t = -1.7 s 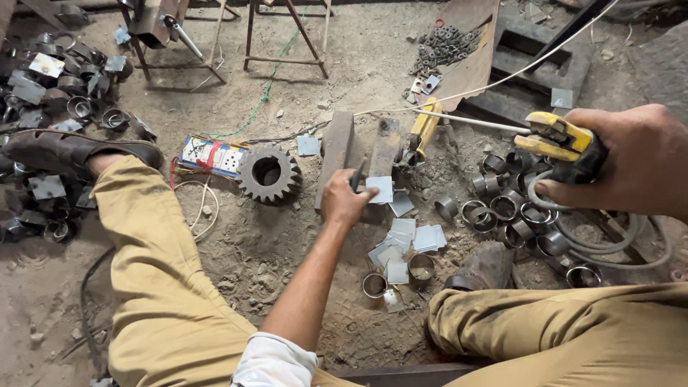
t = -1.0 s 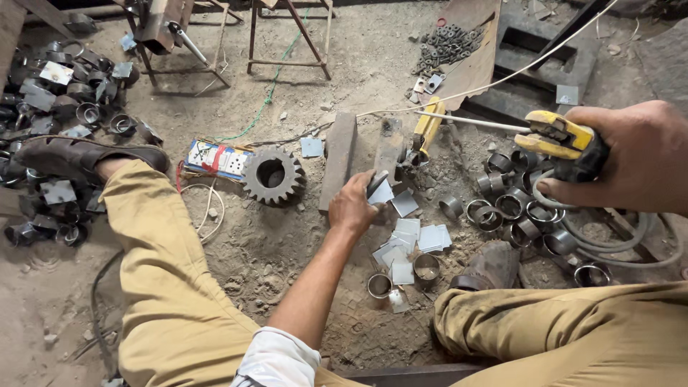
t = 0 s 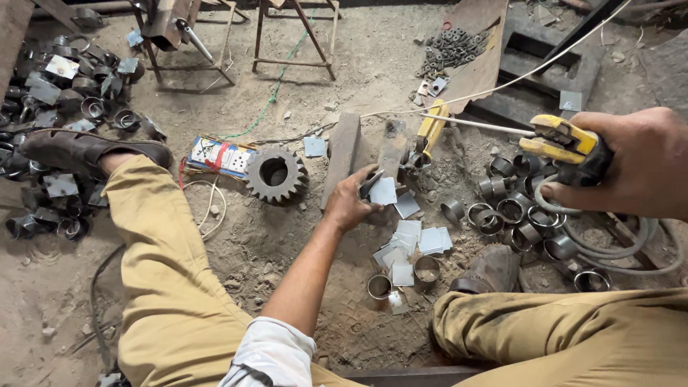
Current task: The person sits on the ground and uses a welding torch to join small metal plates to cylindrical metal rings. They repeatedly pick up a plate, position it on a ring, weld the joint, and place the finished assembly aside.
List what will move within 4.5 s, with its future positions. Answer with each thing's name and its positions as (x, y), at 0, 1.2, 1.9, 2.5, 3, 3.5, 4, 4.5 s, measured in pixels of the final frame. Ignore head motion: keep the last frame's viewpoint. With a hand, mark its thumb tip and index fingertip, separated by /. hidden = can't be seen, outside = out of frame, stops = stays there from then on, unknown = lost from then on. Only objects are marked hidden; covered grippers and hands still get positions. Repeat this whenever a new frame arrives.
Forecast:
small flat steel bar: (371, 182) (369, 185) (366, 185) (366, 184) (368, 187) (365, 185) (351, 179) (375, 216)
left hand: (383, 213)/(378, 165) (382, 214)/(377, 165) (381, 211)/(376, 164) (379, 212)/(375, 163) (382, 214)/(379, 165) (379, 212)/(377, 162) (367, 187)/(357, 179) (379, 233)/(374, 210)

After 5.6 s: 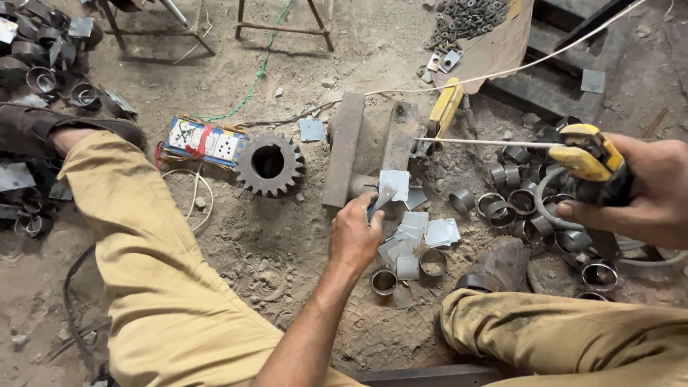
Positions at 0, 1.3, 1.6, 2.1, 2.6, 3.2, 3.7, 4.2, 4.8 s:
yellow welding electrode holder with rod: (593, 163) (543, 173) (537, 174) (537, 181) (544, 178) (536, 186) stops
left hand: (380, 212)/(375, 193) (376, 215)/(377, 199) (376, 213)/(377, 202) (372, 215)/(379, 199) (371, 217)/(377, 201) (374, 216)/(379, 200) (372, 217)/(380, 207) (373, 215)/(384, 198) (374, 217)/(383, 198)
right hand: (560, 214)/(563, 162) (515, 218)/(528, 184) (512, 221)/(520, 182) (512, 226)/(527, 192) (514, 225)/(523, 183) (514, 232)/(522, 190) (508, 235)/(516, 199) (511, 237)/(514, 181) (512, 236)/(514, 182)

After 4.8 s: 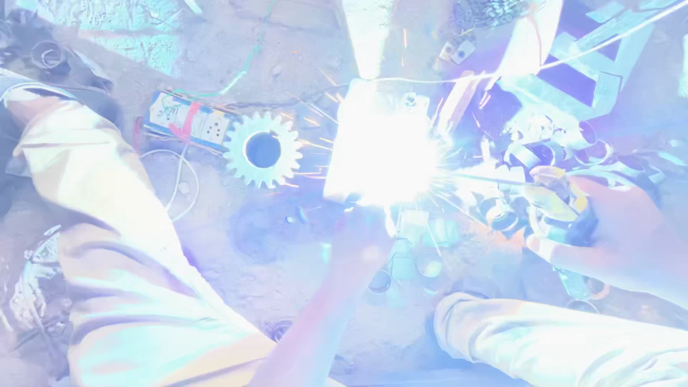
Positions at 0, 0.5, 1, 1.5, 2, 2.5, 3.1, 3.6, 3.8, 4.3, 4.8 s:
yellow welding electrode holder with rod: (560, 200) (579, 182) (562, 199) (563, 201) (563, 202) (561, 197) (578, 191) (559, 202) (562, 202) (579, 196) (564, 202)
left hand: (382, 214)/(392, 195) (383, 213)/(393, 193) (381, 216)/(387, 198) (384, 218)/(380, 217) (383, 213)/(394, 194) (385, 214)/(387, 198) (381, 216)/(392, 194) (379, 216)/(389, 196) (378, 217)/(381, 211) (381, 216)/(381, 211) (382, 213)/(393, 192)
right hand: (531, 245)/(535, 190) (541, 232)/(560, 202) (532, 245)/(547, 213) (536, 246)/(548, 216) (531, 247)/(543, 214) (539, 242)/(546, 190) (545, 237)/(553, 200) (536, 248)/(542, 213) (534, 246)/(535, 205) (539, 235)/(553, 178) (534, 247)/(542, 205)

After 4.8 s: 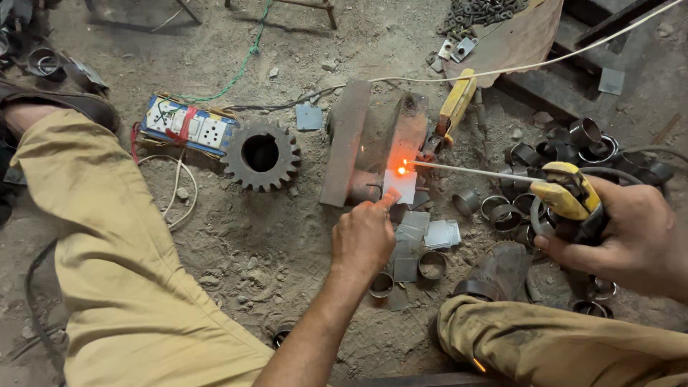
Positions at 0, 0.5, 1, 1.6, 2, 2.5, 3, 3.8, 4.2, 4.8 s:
yellow welding electrode holder with rod: (571, 199) (612, 213) (551, 304) (527, 292) (523, 288) (520, 290) (519, 288) (528, 304) (511, 318) (511, 318)
left hand: (384, 216)/(395, 195) (387, 215)/(398, 194) (396, 215)/(397, 196) (397, 213)/(397, 192) (397, 211)/(392, 201) (397, 209)/(400, 193) (397, 209)/(391, 203) (395, 205)/(393, 187) (392, 204)/(389, 185) (388, 208)/(387, 189)
right hand: (540, 247)/(548, 203) (577, 259)/(580, 214) (505, 314)/(519, 304) (487, 303)/(502, 285) (486, 305)/(509, 284) (481, 302)/(501, 285) (481, 302)/(498, 294) (486, 315)/(505, 310) (476, 329)/(496, 323) (478, 330)/(493, 313)

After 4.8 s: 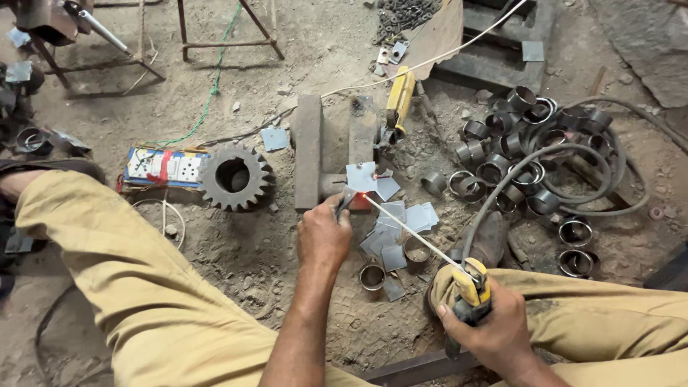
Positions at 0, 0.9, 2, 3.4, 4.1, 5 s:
yellow welding electrode holder with rod: (472, 291) (471, 288) (466, 288) (452, 275) (447, 275) (443, 272)
left hand: (346, 213)/(343, 195) (344, 210)/(341, 201) (342, 213)/(340, 197) (350, 218)/(346, 203) (347, 219)/(349, 201) (345, 213)/(347, 210)
right hand: (444, 309)/(456, 291) (445, 306)/(463, 269) (440, 300)/(451, 272) (424, 290)/(440, 263) (419, 288)/(435, 257) (417, 290)/(434, 252)

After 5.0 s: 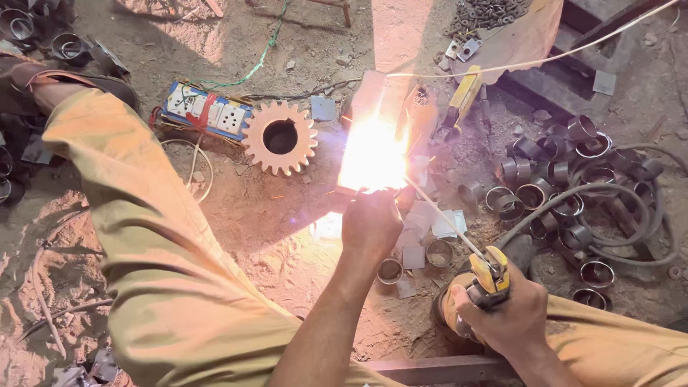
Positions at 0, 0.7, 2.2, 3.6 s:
yellow welding electrode holder with rod: (489, 278) (516, 278) outside (654, 117)
small flat steel bar: hidden (396, 188) (384, 202) (398, 149)
left hand: (396, 199)/(396, 196) (395, 202)/(393, 195) (397, 213)/(385, 202) (405, 163)/(395, 146)
right hand: (457, 291)/(481, 257) (472, 285)/(492, 276) (652, 174)/(667, 119) (589, 197)/(606, 149)

